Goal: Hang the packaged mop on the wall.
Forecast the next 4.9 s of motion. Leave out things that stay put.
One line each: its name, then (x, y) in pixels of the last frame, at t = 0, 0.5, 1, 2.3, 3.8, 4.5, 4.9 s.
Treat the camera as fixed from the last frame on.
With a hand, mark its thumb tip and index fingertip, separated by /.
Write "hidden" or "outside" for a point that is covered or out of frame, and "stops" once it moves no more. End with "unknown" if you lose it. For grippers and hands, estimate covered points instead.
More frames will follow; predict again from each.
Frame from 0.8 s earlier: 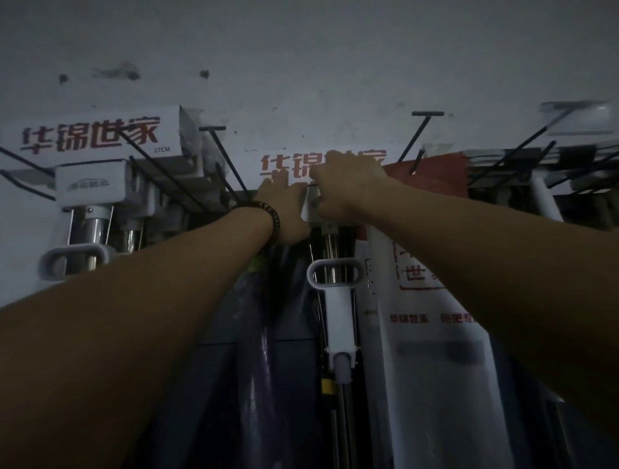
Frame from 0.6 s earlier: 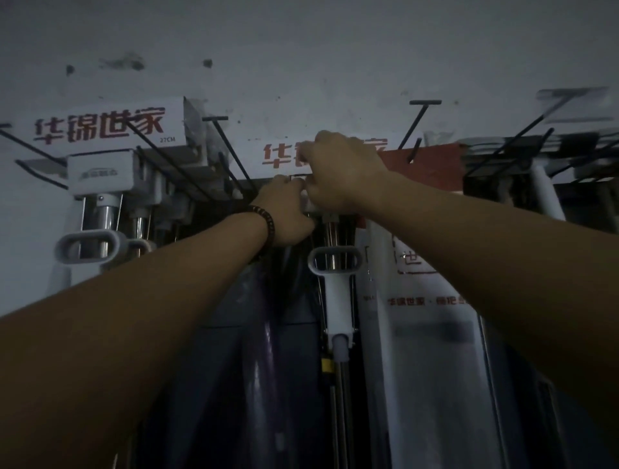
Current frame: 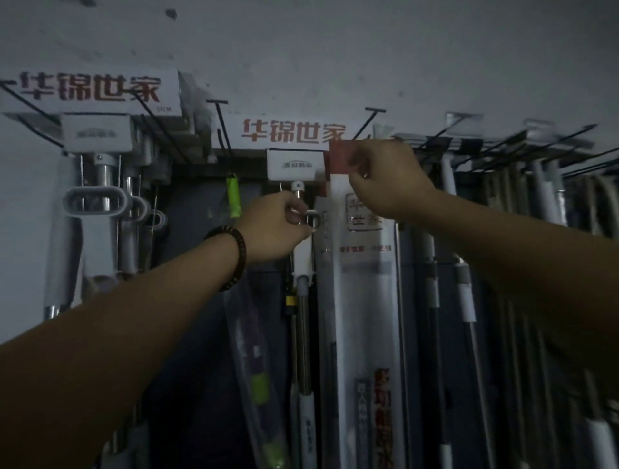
mop in white package with red top: (368, 314) (368, 314) (375, 286) (351, 262) (366, 272) (351, 273) (340, 274)
mop in white package with red top: (327, 314) hidden hidden (350, 271) hidden hidden (370, 284)
left hand: (312, 226)/(305, 209) (349, 249)/(348, 225) (421, 230)/(419, 215) (399, 243)/(367, 234) (374, 206)/(362, 168) (369, 206)/(361, 171) (356, 218)/(349, 179)
right hand: (355, 168)/(353, 163) (418, 193)/(419, 200) (400, 182)/(398, 183) (353, 179)/(354, 184) (376, 158)/(380, 157) (363, 168)/(368, 169) (354, 177)/(358, 179)

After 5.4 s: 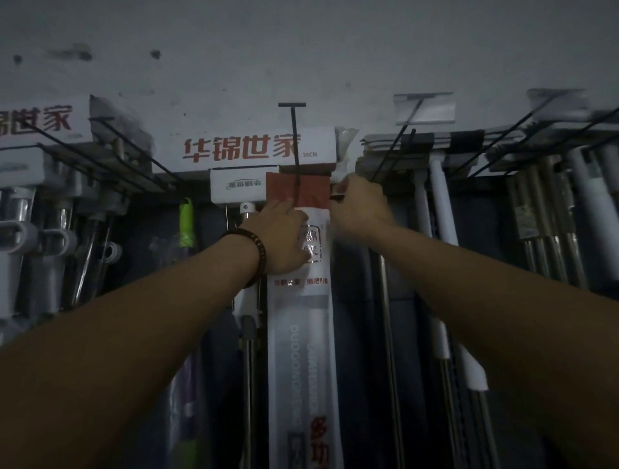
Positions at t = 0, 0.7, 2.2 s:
left hand: (314, 253)/(305, 214) (425, 254)/(415, 195) (446, 207)/(434, 155)
right hand: (326, 201)/(337, 195) (464, 187)/(469, 164) (459, 196)/(453, 165)

